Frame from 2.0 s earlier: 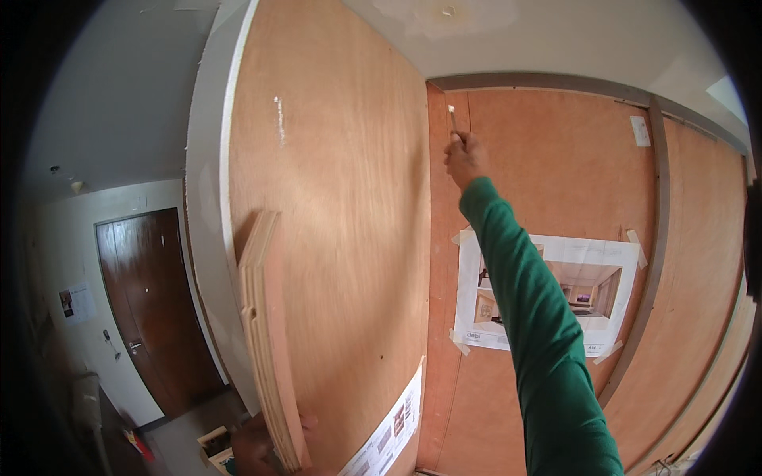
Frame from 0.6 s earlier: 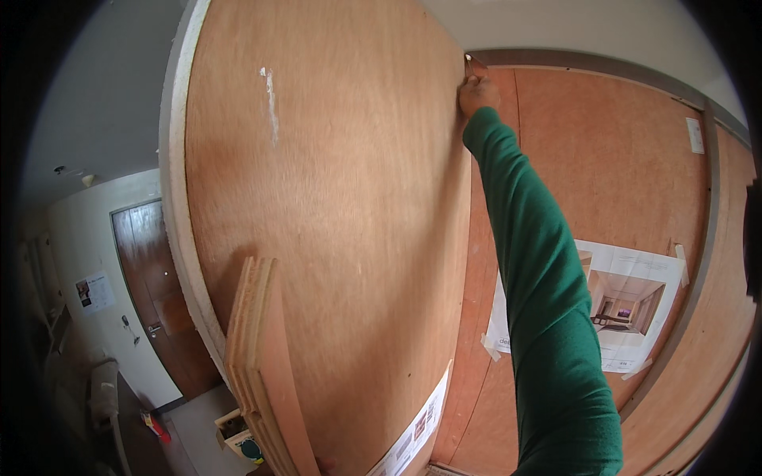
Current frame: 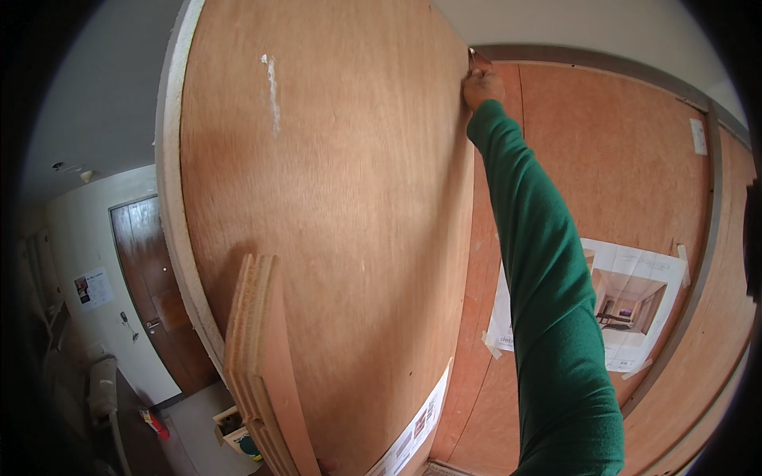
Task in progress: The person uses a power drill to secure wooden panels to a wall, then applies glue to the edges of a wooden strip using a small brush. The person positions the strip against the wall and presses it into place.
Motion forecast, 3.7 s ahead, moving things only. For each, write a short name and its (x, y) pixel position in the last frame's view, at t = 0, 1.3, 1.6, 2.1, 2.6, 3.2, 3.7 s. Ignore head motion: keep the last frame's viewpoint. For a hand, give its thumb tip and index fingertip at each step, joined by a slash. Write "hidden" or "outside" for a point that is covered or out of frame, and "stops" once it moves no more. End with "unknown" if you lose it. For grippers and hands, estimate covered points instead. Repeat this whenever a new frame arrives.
small flat glue applicator stick: (473, 62) (480, 60) (480, 64) (492, 70) stops
right hand: (474, 69)/(476, 77) (479, 76)/(480, 80) (481, 77)/(481, 81) (490, 76)/(488, 81) (498, 79)/(495, 84) (490, 82)/(490, 86) (500, 78)/(495, 82)

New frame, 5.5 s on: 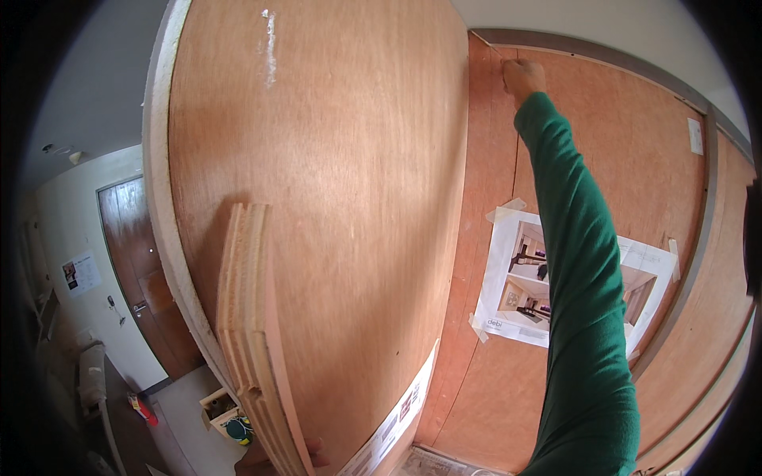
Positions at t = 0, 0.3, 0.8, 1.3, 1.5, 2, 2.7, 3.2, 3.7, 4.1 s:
long plywood strip: (263, 395) (266, 399) (276, 406) (278, 405) (272, 409) (287, 419) (384, 464) (461, 461) (465, 472) outside
small flat glue applicator stick: (501, 59) (489, 57) (474, 44) (487, 46) (486, 49) (500, 65) (585, 288) (636, 278) (641, 314) (652, 378)
left hand: outside/(312, 459) outside/(312, 459) outside/(311, 455) outside/(312, 457) outside/(309, 458) outside/(308, 449) outside/(384, 456) outside/(463, 460) outside/(467, 471) outside
right hand: (505, 62)/(501, 70) (493, 65)/(490, 73) (480, 53)/(475, 57) (480, 50)/(474, 52) (479, 52)/(473, 56) (502, 78)/(495, 79) (608, 317)/(625, 299) (636, 320)/(662, 297) (639, 353)/(663, 333) (658, 392)/(673, 390)

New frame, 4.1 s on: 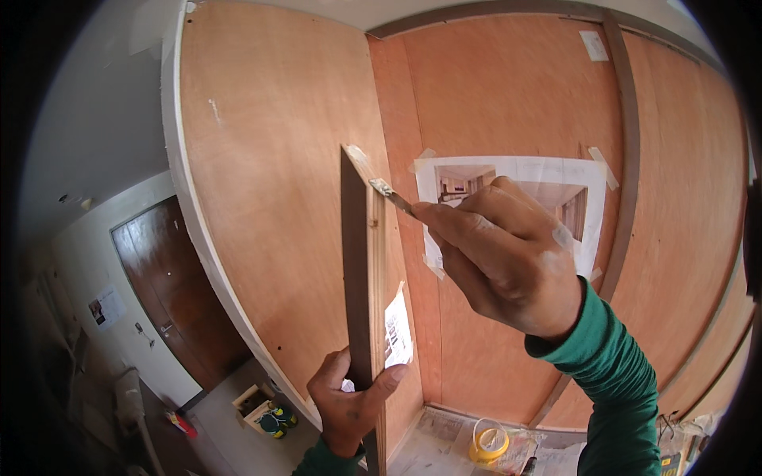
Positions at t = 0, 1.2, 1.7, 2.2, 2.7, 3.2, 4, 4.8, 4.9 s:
long plywood strip: (367, 351) hidden hidden hidden (338, 368) (391, 345) (392, 343) (385, 340) (386, 340)
small flat glue applicator stick: (396, 200) hidden (491, 443) (498, 425) (535, 274) (455, 133) (430, 174) (417, 151) (418, 151)
right hand: (466, 232)/(438, 211) (488, 440)/(488, 440) (497, 444)/(495, 446) (504, 428)/(501, 429) (550, 288)/(539, 292) (498, 148)/(483, 140) (480, 202)/(464, 175) (476, 169)/(460, 155) (475, 169)/(459, 155)

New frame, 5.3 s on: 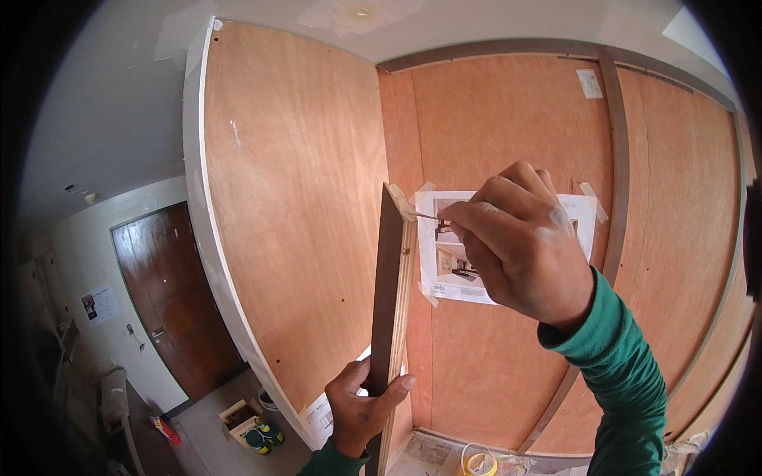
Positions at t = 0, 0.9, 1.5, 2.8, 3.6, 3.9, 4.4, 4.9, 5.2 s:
long plywood strip: (385, 363) (390, 372) (380, 378) (373, 378) (372, 373) (344, 380) outside outside outside
small flat glue applicator stick: (424, 215) (420, 181) (429, 184) (416, 180) (433, 223) (525, 229) (489, 388) (463, 466) outside
left hand: (406, 380)/(392, 361) (411, 394)/(397, 374) (404, 394)/(388, 379) (396, 395)/(383, 375) (392, 386)/(379, 368) (358, 387)/(347, 376) outside outside outside
right hand: (476, 227)/(463, 213) (471, 195)/(461, 184) (482, 200)/(471, 183) (462, 192)/(452, 176) (492, 221)/(483, 210) (555, 240)/(541, 235) (507, 392)/(496, 392) (469, 470)/(464, 472) outside

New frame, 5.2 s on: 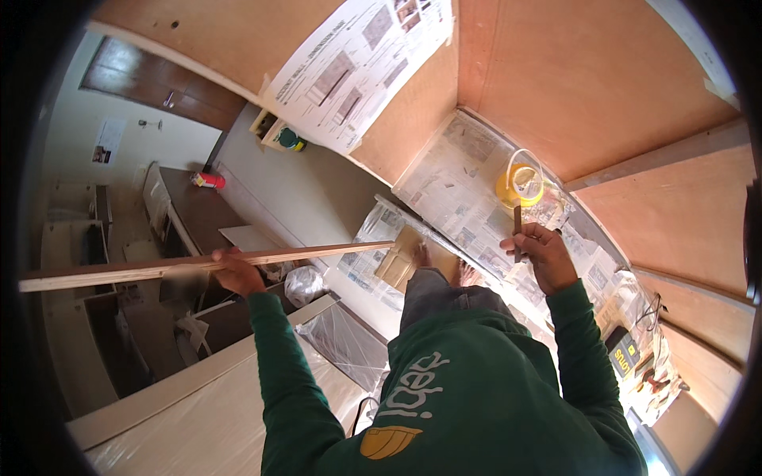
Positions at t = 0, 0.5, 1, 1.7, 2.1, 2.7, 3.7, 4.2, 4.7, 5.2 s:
long plywood strip: (220, 261) (230, 246) (285, 226) (320, 198) (334, 193) (347, 205) (357, 213) (371, 216) (391, 214) (390, 214)
small flat glue applicator stick: (518, 223) (503, 235) (535, 289) (548, 280) (545, 267) (565, 292) (551, 262) (562, 235) (559, 205) (555, 204)
left hand: (214, 251)/(228, 251) (164, 235)/(185, 237) (169, 207)/(156, 202) (183, 197)/(178, 197) (175, 190)/(170, 194) (191, 206)/(185, 204) (260, 226)/(253, 220) (274, 222)/(267, 218) (272, 213)/(266, 210) (271, 210)/(265, 209)
right hand: (520, 237)/(515, 236) (509, 251)/(504, 248) (532, 300)/(531, 297) (546, 297)/(550, 292) (539, 287)/(546, 278) (558, 314)/(567, 303) (548, 279)/(548, 269) (559, 246)/(559, 239) (560, 214)/(562, 211) (554, 213)/(556, 209)

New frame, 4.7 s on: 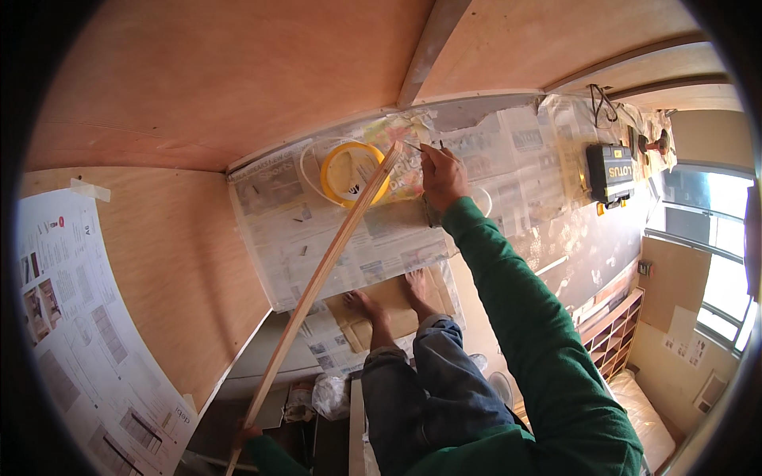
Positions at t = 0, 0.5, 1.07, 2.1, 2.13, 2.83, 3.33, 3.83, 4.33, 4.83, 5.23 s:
small flat glue applicator stick: (413, 146) (407, 151) (415, 146) (403, 156) (405, 158) (414, 157) (410, 158) (425, 149) (408, 147) (418, 162) (431, 162)
right hand: (426, 156)/(424, 147) (418, 163)/(416, 154) (426, 154)/(422, 151) (414, 174)/(411, 162) (415, 175)/(412, 163) (420, 161)/(420, 172) (421, 162)/(418, 174) (438, 161)/(434, 157) (422, 174)/(418, 151) (431, 186)/(426, 164) (435, 165)/(430, 173)

